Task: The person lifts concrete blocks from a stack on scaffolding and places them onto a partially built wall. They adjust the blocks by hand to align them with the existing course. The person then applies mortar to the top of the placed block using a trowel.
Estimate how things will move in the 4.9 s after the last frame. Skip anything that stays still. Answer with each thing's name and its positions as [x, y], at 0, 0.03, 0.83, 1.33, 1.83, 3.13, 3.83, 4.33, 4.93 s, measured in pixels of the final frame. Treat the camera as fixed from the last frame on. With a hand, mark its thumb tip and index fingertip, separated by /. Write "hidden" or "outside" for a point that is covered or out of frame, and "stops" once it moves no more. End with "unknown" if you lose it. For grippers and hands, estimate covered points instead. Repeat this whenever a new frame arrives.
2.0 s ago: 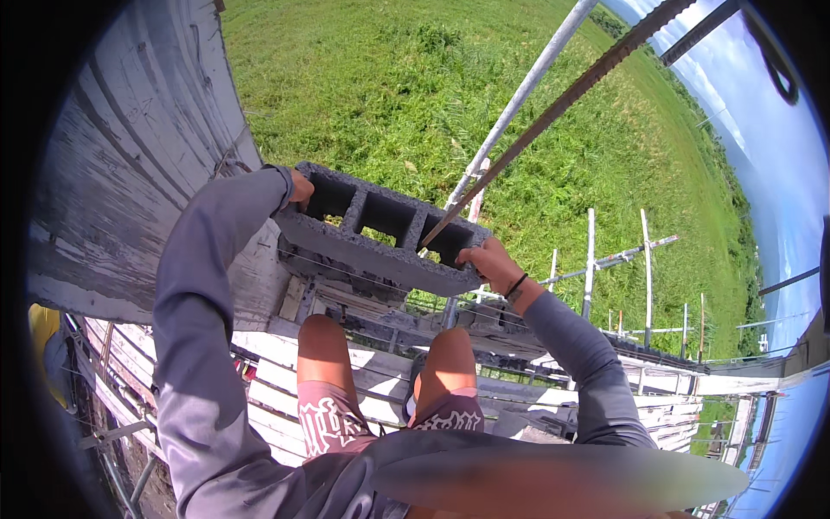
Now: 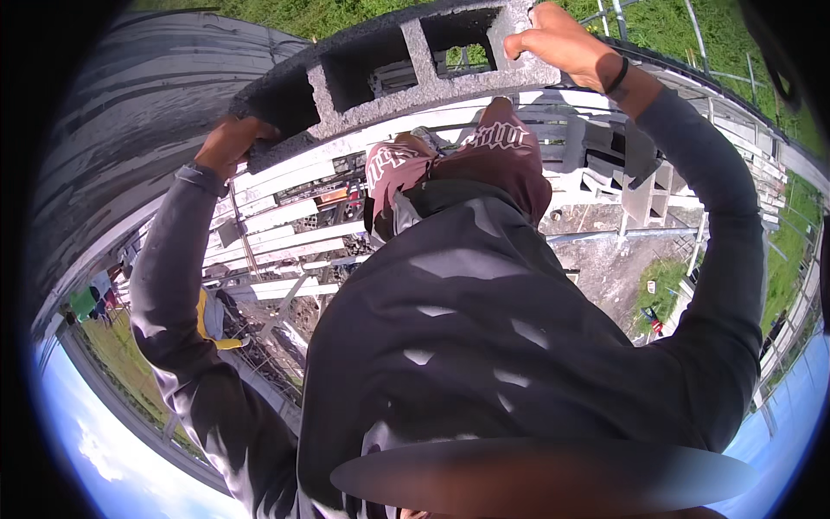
gray hollow concrete block: [383, 71] [391, 77] [484, 132] [489, 123] [498, 114] [503, 115] [513, 118] stops
pointed metal masonry trowel: hidden hidden [647, 182] [647, 182] [647, 182] [648, 181] [503, 110] [490, 93] [480, 92]
left hand: [273, 128]/[272, 131] [284, 126]/[282, 129] [442, 117]/[431, 117] [462, 83]/[454, 85] [468, 81]/[453, 86] [468, 90]/[461, 82] [434, 146]/[436, 147] [453, 194]/[455, 198] [456, 196]/[459, 200]
right hand: [502, 46]/[520, 48] [503, 59]/[522, 59] [531, 143]/[537, 148] [540, 118]/[542, 124] [548, 126]/[545, 132] [654, 184]/[667, 194] [505, 144]/[514, 140] [492, 118]/[498, 115] [486, 115]/[493, 110]

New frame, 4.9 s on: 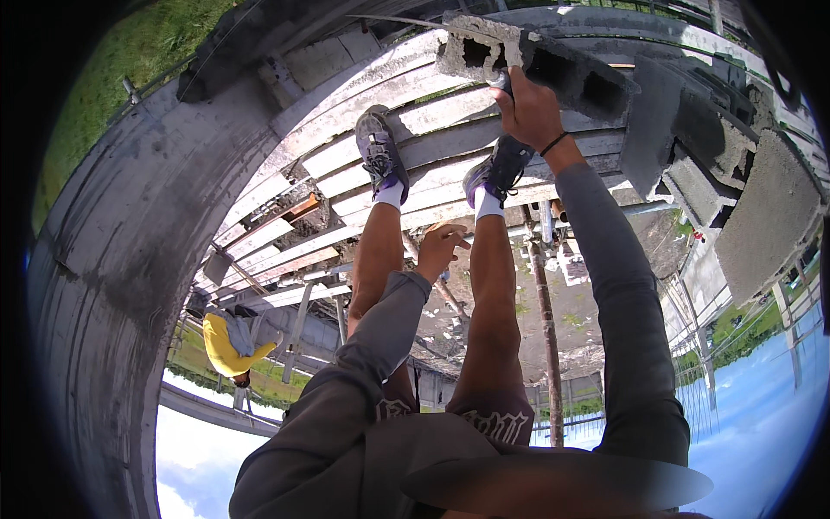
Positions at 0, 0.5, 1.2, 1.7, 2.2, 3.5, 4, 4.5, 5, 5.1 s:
pointed metal masonry trowel: [469, 32] [445, 80] [453, 60] [446, 67] [475, 24] [460, 62] [449, 74] [458, 62] [456, 34] [471, 25]
right hand: [492, 88]/[505, 72] [486, 106]/[499, 97] [481, 108]/[496, 98] [480, 110]/[493, 95] [496, 78]/[509, 65] [491, 105]/[506, 96] [482, 109]/[497, 99] [476, 109]/[491, 96] [485, 88]/[502, 69] [486, 89]/[502, 71]

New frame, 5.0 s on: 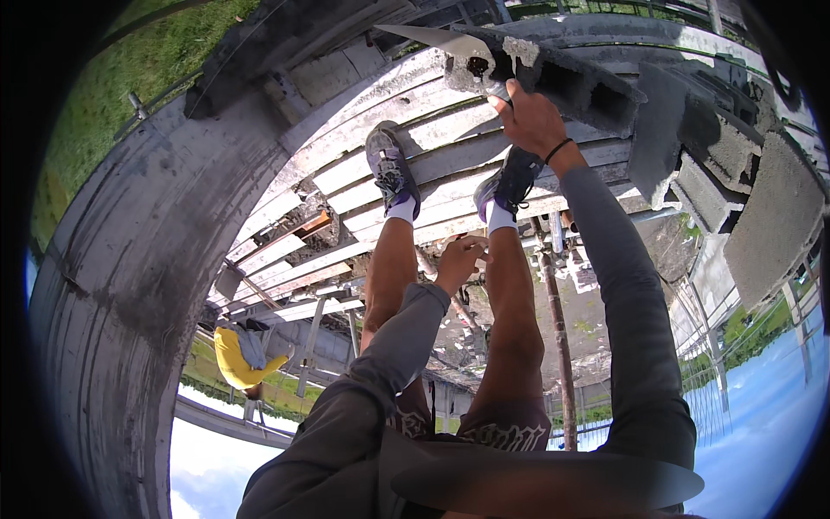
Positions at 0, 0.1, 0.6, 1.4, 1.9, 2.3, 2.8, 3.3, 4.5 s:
pointed metal masonry trowel: [463, 48] [477, 39] [456, 83] [480, 49] [484, 42] [466, 54] [475, 38] [466, 41] [460, 50]
left hand: [483, 244]/[489, 243] [483, 244]/[489, 243] [481, 244]/[488, 244] [482, 244]/[489, 244] [483, 245]/[490, 245] [483, 246]/[489, 245] [482, 171]/[480, 192] [363, 75]/[367, 83] [321, 96]/[327, 97]
right hand: [495, 103]/[510, 83] [496, 104]/[511, 85] [490, 123]/[503, 111] [496, 111]/[510, 93] [499, 106]/[514, 92] [497, 107]/[514, 93] [511, 108]/[521, 86] [505, 102]/[513, 80] [500, 107]/[510, 85]

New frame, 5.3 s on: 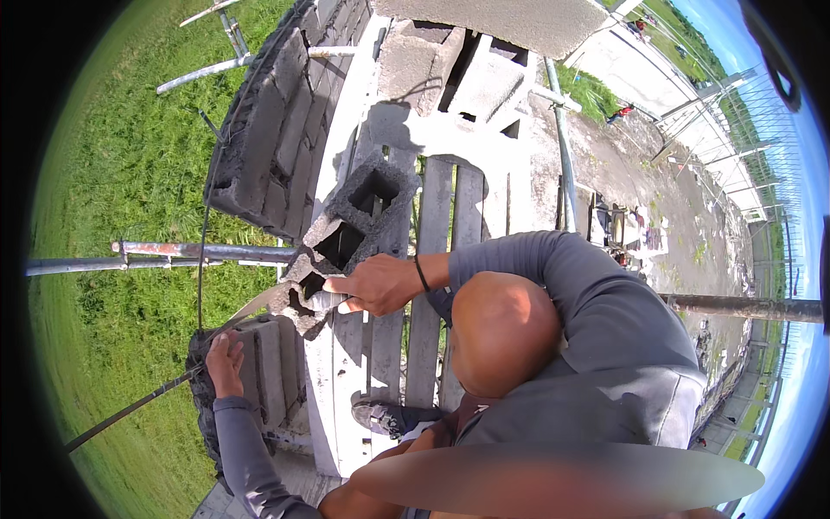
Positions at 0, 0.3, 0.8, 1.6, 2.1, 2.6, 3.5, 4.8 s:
pointed metal masonry trowel: [274, 297] [280, 291] [291, 321] [259, 307] [255, 301] [253, 307] [288, 312] [328, 266]
left hand: [225, 336]/[229, 327] [328, 333]/[306, 328] [335, 309]/[307, 324] [335, 310]/[307, 325] [334, 310]/[306, 323] [335, 311]/[308, 324] [335, 312]/[310, 327] [329, 311]/[309, 320]
right hand: [350, 307]/[343, 289] [357, 297]/[336, 279] [363, 298]/[324, 298] [344, 299]/[306, 291] [344, 299]/[311, 286] [342, 301]/[308, 290] [355, 298]/[321, 289] [403, 252]/[372, 243]

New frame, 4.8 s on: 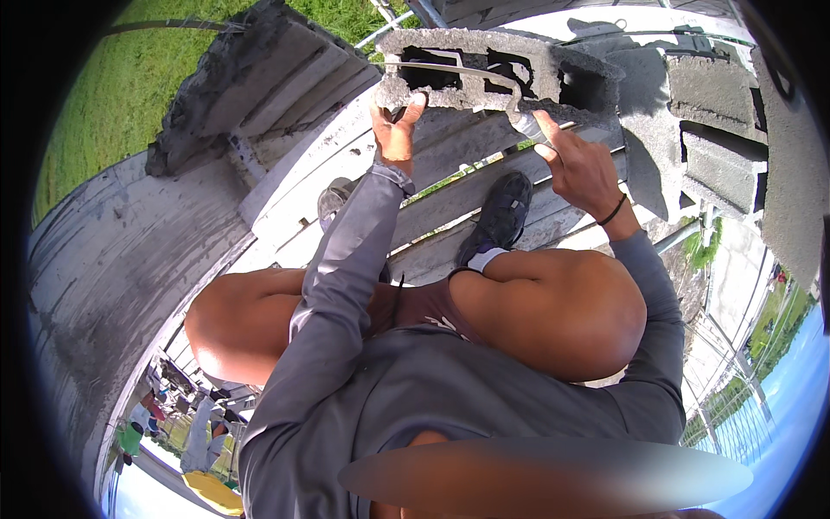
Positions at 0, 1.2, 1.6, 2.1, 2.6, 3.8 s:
pointed metal masonry trowel: [480, 74] [470, 55] [474, 61] [487, 65] [483, 56] [481, 77]
right hand: [544, 147]/[539, 111] [535, 129]/[531, 93] [541, 136]/[537, 99] [543, 142]/[544, 107] [542, 134]/[544, 104] [538, 139]/[536, 106]

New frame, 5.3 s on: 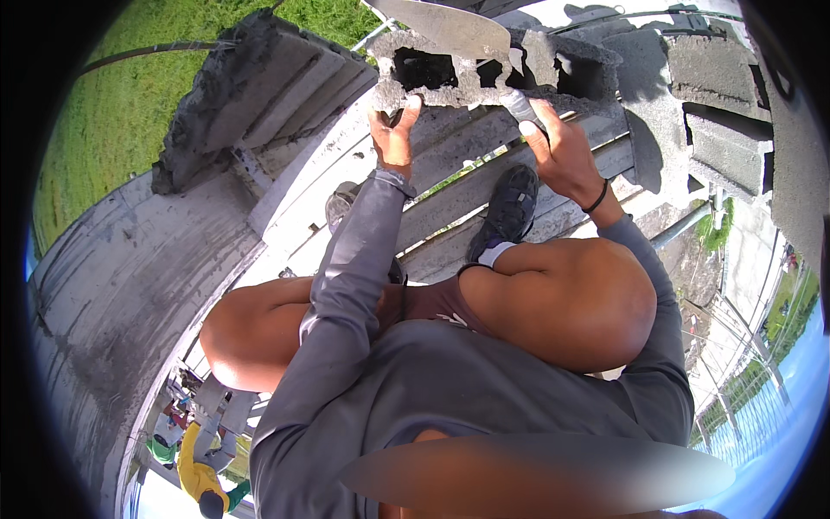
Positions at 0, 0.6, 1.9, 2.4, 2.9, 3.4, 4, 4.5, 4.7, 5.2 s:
pointed metal masonry trowel: [469, 35] [468, 31] [492, 49] [541, 25] [475, 46] [477, 58] [490, 73] [519, 12] [523, 20] [528, 11]
left hand: [415, 100]/[387, 89] [417, 99]/[389, 88] [412, 105]/[382, 94] [383, 54]/[372, 53] [368, 113]/[357, 93] [397, 104]/[380, 92] [394, 102]/[375, 92] [388, 105]/[372, 95] [389, 106]/[374, 101] [389, 106]/[377, 103]
right hand: [524, 130]/[527, 102] [520, 127]/[525, 99] [538, 133]/[547, 111] [560, 109]/[572, 91] [553, 65]/[552, 37] [543, 63]/[546, 39] [555, 67]/[557, 40] [564, 89]/[546, 81] [543, 105]/[547, 78] [544, 99]/[549, 82]

